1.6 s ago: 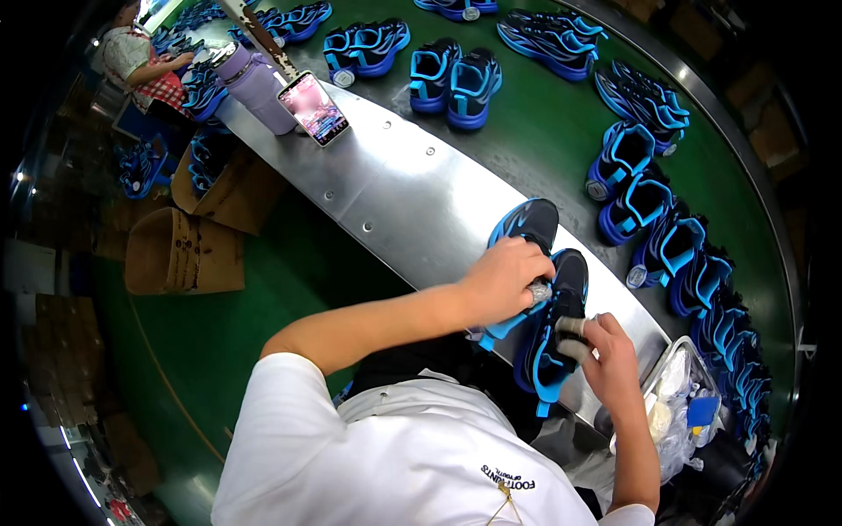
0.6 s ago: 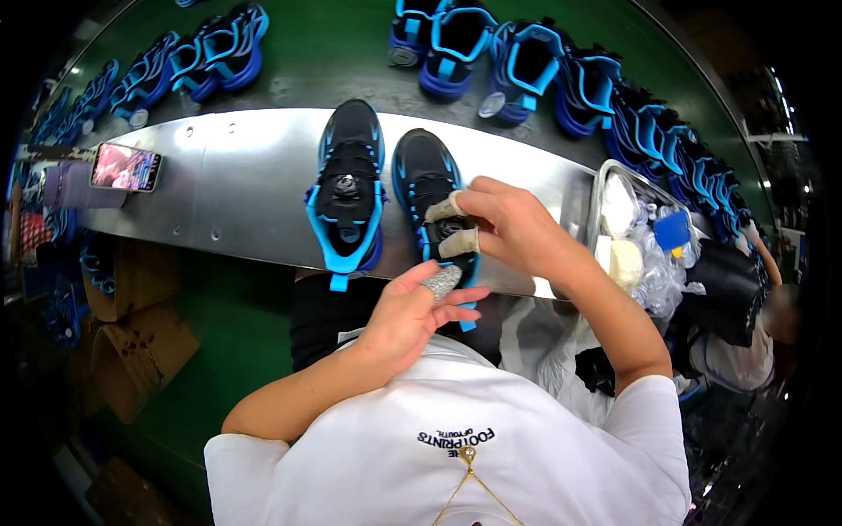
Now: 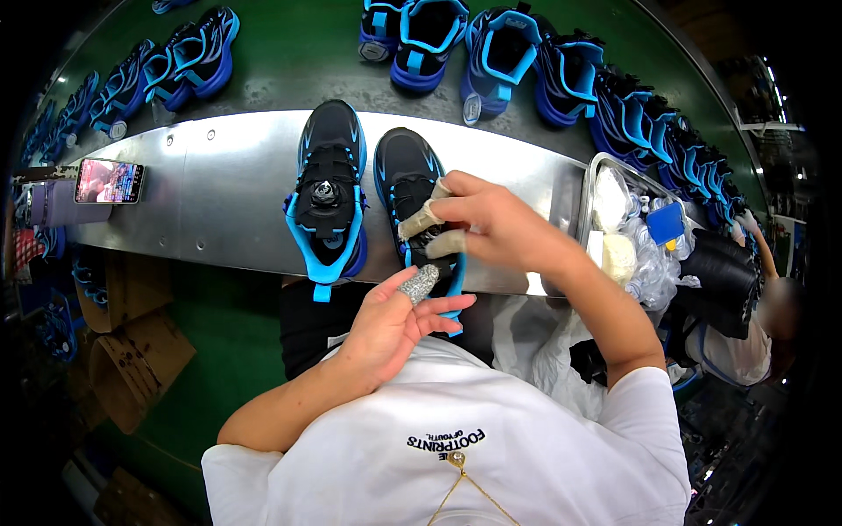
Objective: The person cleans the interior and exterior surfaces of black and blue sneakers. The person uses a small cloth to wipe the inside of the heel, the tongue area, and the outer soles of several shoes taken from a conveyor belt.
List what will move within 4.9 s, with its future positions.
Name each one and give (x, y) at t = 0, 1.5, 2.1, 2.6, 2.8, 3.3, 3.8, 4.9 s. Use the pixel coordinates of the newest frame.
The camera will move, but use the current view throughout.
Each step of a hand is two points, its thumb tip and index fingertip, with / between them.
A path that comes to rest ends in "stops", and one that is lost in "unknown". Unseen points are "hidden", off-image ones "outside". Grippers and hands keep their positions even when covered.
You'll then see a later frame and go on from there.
black and blue sneaker, left foot: (328, 195) (328, 195) (328, 195) (352, 197) (350, 206) (365, 204) (363, 212) (366, 203)
black and blue sneaker, right foot: (418, 217) (424, 223) (421, 225) (441, 235) stops
left hand: (421, 281)/(438, 268) (414, 279)/(416, 256) (423, 289)/(439, 287) (360, 221)/(366, 192) (353, 219)/(358, 181) (373, 211)/(368, 169) (371, 229)/(368, 182) (376, 253)/(392, 240)
right hand: (435, 253)/(414, 228) (453, 264)/(434, 208) (429, 256)/(421, 227) (345, 149)/(339, 108) (325, 146)/(315, 112) (332, 148)/(318, 113) (324, 151)/(313, 116) (378, 233)/(369, 216)

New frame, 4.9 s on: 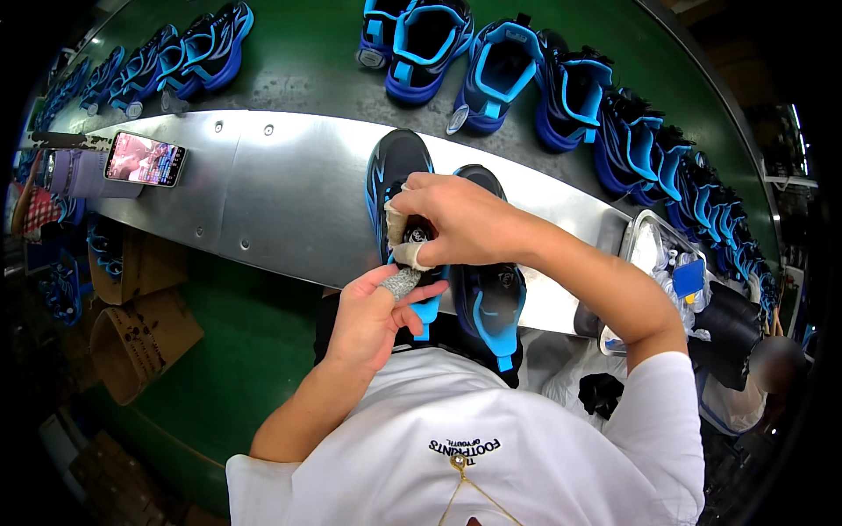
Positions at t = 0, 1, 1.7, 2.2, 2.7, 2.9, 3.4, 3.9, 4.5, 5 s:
black and blue sneaker, left foot: (401, 226) (441, 231) (346, 239) (321, 25) (342, 35) stops
black and blue sneaker, right foot: (489, 270) (513, 265) (443, 275) (376, 56) (402, 65) stops
black and blue sneaker, left foot: (382, 29) (382, 29) (383, 1) (446, 175) (466, 208) (462, 220) (486, 211) (485, 223) (470, 230) (480, 230)
black and blue sneaker, right foot: (429, 50) (429, 50) (419, 46) (527, 206) (516, 258) (514, 274) (515, 276) (520, 290) (523, 286) (530, 287)
left hand: (405, 276)/(421, 265) (492, 354)/(515, 317) (404, 289)/(399, 283) (343, 64)/(332, 68) (456, 215)/(482, 162) (456, 217)/(481, 183) (482, 256)/(502, 240) (505, 238)/(514, 206) (500, 238)/(505, 220) (502, 244)/(519, 228)
right hand: (410, 258)/(404, 240) (460, 92)/(490, 64) (356, 38)/outside (480, 270)/(488, 242) (538, 287)/(547, 231) (535, 272)/(541, 243) (526, 329)/(517, 304) (539, 328)/(524, 287) (549, 316)/(544, 295) (556, 311)/(545, 287)

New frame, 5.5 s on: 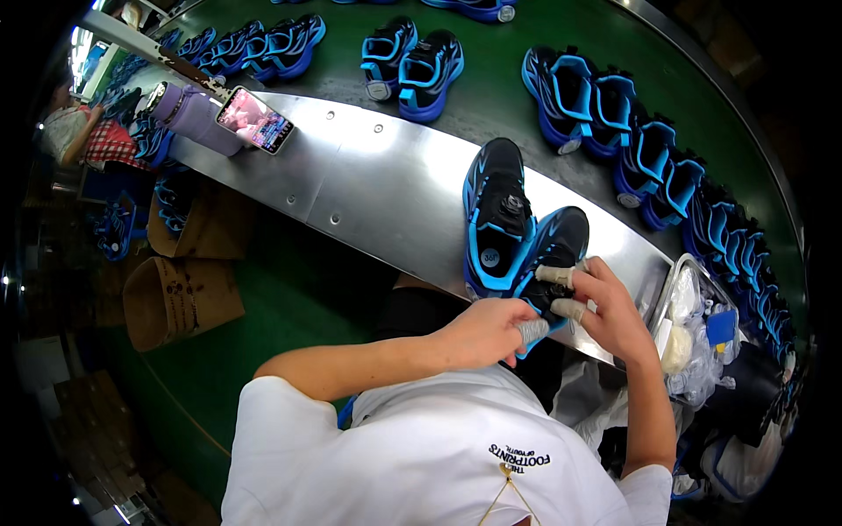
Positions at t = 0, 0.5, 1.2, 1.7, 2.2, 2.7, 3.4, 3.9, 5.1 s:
black and blue sneaker, left foot: (497, 220) (497, 220) (497, 220) (497, 220) (497, 220) (501, 221) (493, 241) (499, 241) (504, 231)
black and blue sneaker, right foot: (550, 274) (560, 280) (568, 280) (566, 279) (567, 276) (566, 285) stops
left hand: (531, 328)/(541, 323) (537, 319)/(550, 318) (537, 325)/(548, 324) (533, 324)/(545, 319) (536, 324)/(549, 320) (513, 223)/(518, 208) (508, 253)/(523, 223) (506, 247)/(521, 215) (490, 275)/(509, 267)
right hand: (559, 307)/(556, 280) (554, 306)/(546, 279) (553, 310)/(553, 277) (551, 307)/(553, 276) (547, 308)/(550, 279) (533, 183)/(533, 159) (474, 170)/(473, 149) (479, 172)/(479, 151) (509, 257)/(500, 234)

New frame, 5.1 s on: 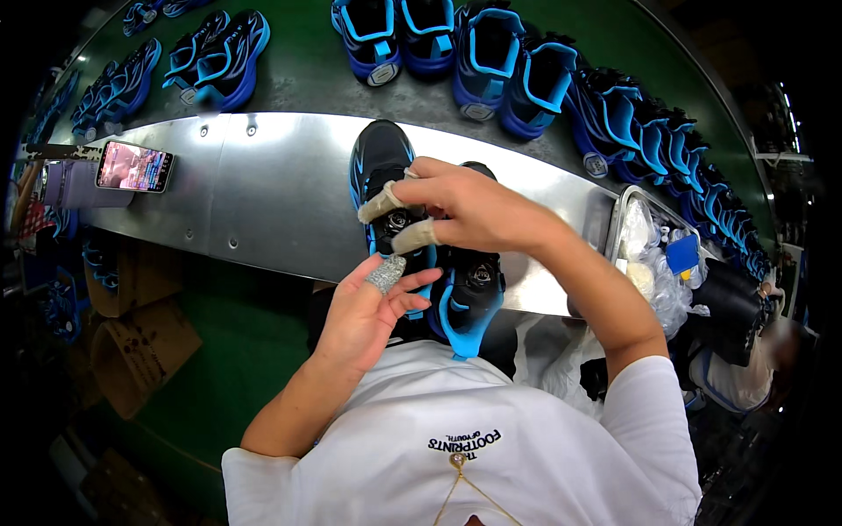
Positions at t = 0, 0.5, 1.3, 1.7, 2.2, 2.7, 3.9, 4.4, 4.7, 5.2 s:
black and blue sneaker, left foot: (391, 214) (387, 215) (394, 213) (406, 218) (418, 222) (425, 221) (324, 14) stops
black and blue sneaker, right foot: (471, 267) (471, 267) (471, 267) (471, 267) (471, 267) (506, 263) (382, 37) stops
black and blue sneaker, left foot: (367, 38) (367, 38) (367, 38) (367, 38) (367, 38) (367, 38) (454, 191) (455, 228) (463, 242) (465, 245)
black and blue sneaker, right foot: (426, 34) (426, 34) (426, 34) (426, 34) (426, 34) (426, 34) (525, 208) (523, 250) (534, 265) (540, 274)
left hand: (391, 267)/(412, 250) (415, 274)/(431, 248) (408, 265)/(429, 252) (410, 263)/(435, 255) (422, 268)/(444, 257) (481, 333)/(497, 265) (454, 241)/(461, 164) (420, 230)/(460, 198) (443, 264)/(474, 249) (458, 292)/(482, 255)
right hand: (405, 243)/(389, 218) (420, 237)/(398, 213) (435, 248)/(405, 227) (436, 247)/(405, 211) (446, 252)/(421, 220) (393, 128)/(393, 76) (499, 325)/(492, 287) (532, 247)/(520, 205) (532, 291)/(521, 266) (526, 305)/(518, 281)

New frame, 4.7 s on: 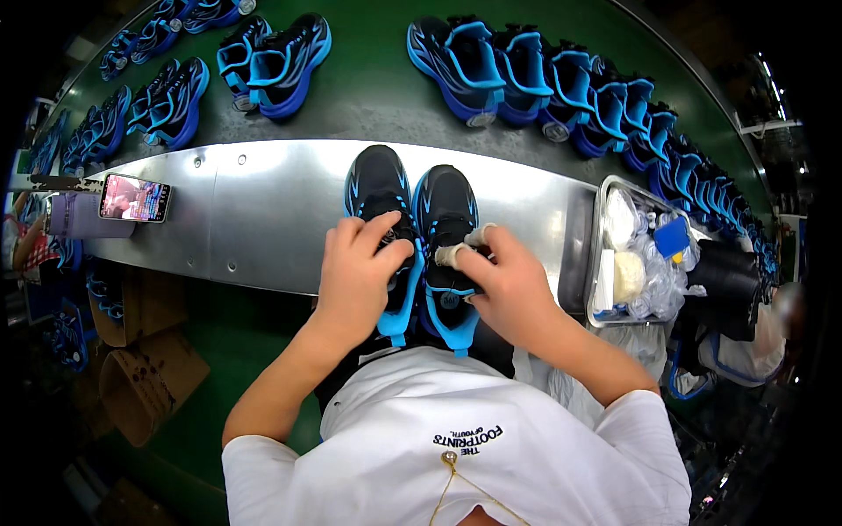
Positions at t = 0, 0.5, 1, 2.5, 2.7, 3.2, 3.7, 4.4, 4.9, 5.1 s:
left hand: (378, 264)/(404, 247) (398, 291)/(416, 254) (395, 287)/(410, 241) (466, 310)/(480, 300) (465, 311)/(476, 296) (465, 310)/(477, 299) (463, 315)/(478, 303) (464, 311)/(477, 302) stops
right hand: (472, 285)/(450, 259) (468, 300)/(450, 274) (444, 315)/(438, 274) (477, 288)/(465, 262) (479, 289)/(463, 257) (476, 282)/(461, 258) (471, 292)/(452, 265) (467, 294)/(453, 263) (465, 287)/(451, 260) (461, 284)/(448, 266)

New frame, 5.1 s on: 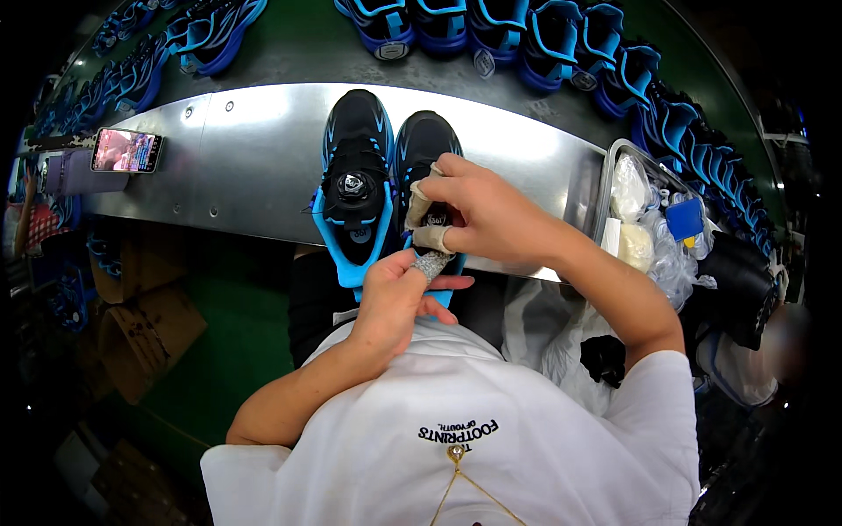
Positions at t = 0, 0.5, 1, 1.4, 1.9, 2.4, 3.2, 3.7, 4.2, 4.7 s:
black and blue sneaker, left foot: (354, 188) (354, 188) (354, 188) (367, 196) stops
left hand: (435, 261)/(451, 251) (433, 263)/(452, 246) (392, 249)/(399, 228) (368, 200)/(378, 159) (364, 211)/(371, 165) (360, 221)/(378, 168) (365, 219)/(360, 190) (364, 225)/(375, 199) (335, 186)/(343, 177) (358, 218)/(345, 206)
right hand: (434, 236)/(420, 214) (446, 240)/(428, 208) (434, 195)/(429, 159) (332, 126)/(330, 99) (332, 128)/(328, 102) (331, 127)/(329, 105) (332, 125)/(332, 105) (331, 127)/(329, 109) (358, 150)/(349, 110) (383, 223)/(365, 173)

